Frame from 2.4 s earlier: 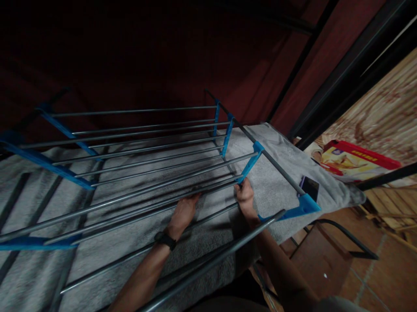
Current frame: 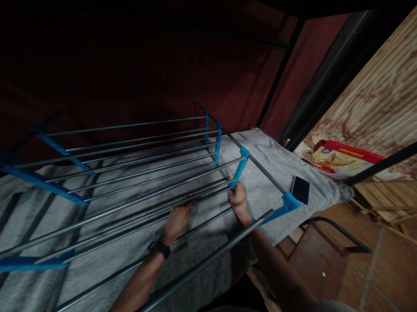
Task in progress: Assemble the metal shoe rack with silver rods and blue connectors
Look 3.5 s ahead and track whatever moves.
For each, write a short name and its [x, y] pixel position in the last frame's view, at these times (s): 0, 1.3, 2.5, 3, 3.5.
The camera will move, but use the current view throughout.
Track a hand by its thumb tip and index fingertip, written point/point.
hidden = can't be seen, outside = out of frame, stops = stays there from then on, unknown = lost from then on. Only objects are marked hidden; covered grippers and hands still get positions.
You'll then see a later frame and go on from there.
metal shoe rack with blue connectors: [162, 189] [162, 189] [169, 195] [163, 198] hidden
silver metal rod: [166, 213] [167, 213] [166, 218] [164, 222] [157, 229]
left hand: [190, 208]/[196, 201] [190, 208]/[196, 201] [184, 216]/[187, 211] [185, 218]/[187, 211] outside/[131, 298]

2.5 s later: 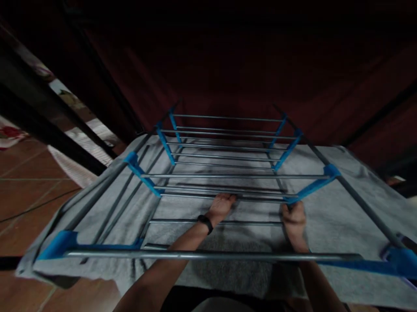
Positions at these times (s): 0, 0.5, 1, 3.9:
left hand: [233, 203]/[236, 200] [235, 205]/[237, 200] [178, 252]/[190, 238] [138, 153]/[146, 159]

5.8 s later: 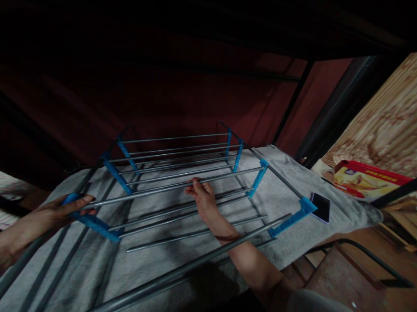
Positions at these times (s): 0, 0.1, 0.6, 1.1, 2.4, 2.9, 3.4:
silver metal rod: [202, 232] [202, 232] [209, 234] [206, 225] [190, 203] stops
left hand: [95, 194]/[90, 199] [95, 198]/[92, 198] [52, 192]/[81, 197] [58, 267]/[63, 257] [81, 257]/[85, 249] unknown
right hand: [195, 182]/[194, 181] [194, 189]/[193, 187] [202, 240]/[195, 237] [197, 229]/[191, 227] [184, 207]/[180, 203] stops

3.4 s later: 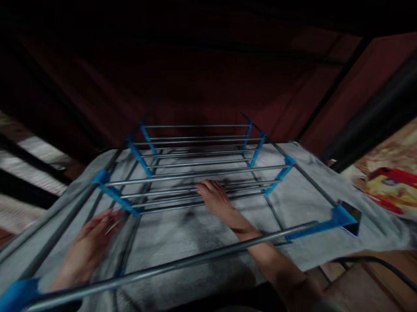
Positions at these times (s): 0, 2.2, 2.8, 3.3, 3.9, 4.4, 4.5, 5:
metal shoe rack with blue connectors: [205, 179] [205, 179] [211, 173] [216, 172] stops
silver metal rod: [207, 191] [211, 193] [213, 187] [215, 185] stops
left hand: [108, 220]/[108, 214] [218, 220]/[231, 212] [269, 186]/[273, 181] [275, 181]/[271, 182] [272, 179]/[273, 180] stops
right hand: [199, 193]/[195, 191] [246, 202]/[241, 193] [272, 184]/[278, 174] [276, 185]/[276, 174] [274, 181]/[271, 176] stops

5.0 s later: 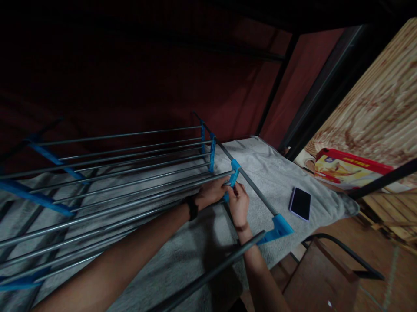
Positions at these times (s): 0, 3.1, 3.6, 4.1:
metal shoe rack with blue connectors: [156, 197] [100, 225] [82, 241] [44, 273]
silver metal rod: [151, 214] [137, 224] [146, 225] [150, 227]
left hand: [228, 187]/[232, 185] [173, 208]/[179, 204] [176, 212]/[183, 206] unknown
right hand: [229, 187]/[228, 183] [232, 194]/[233, 177] [230, 196]/[232, 179] [210, 228]/[209, 210]

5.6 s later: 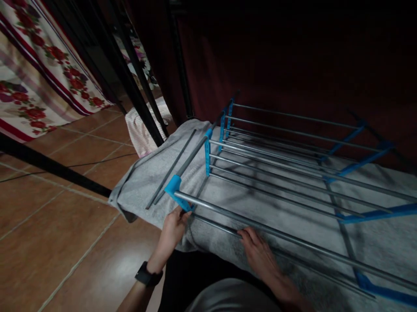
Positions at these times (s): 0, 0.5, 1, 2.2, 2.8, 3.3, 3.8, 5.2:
silver metal rod: [267, 248] [270, 248] [269, 248] [272, 249] [265, 240] [269, 238] [269, 235] [273, 240]
left hand: [190, 211]/[191, 209] [189, 214]/[190, 210] [188, 215]/[190, 210] [188, 215]/[190, 213] [189, 215]/[189, 214] [215, 236]/[222, 222] [232, 230]/[235, 225] [309, 257]/[320, 261]
right hand: [245, 241]/[237, 234] [250, 242]/[241, 234] [249, 243]/[238, 234] [254, 244]/[239, 233] [249, 241]/[237, 230] [245, 236]/[239, 230] [282, 262]/[273, 247] [372, 294]/[367, 286]

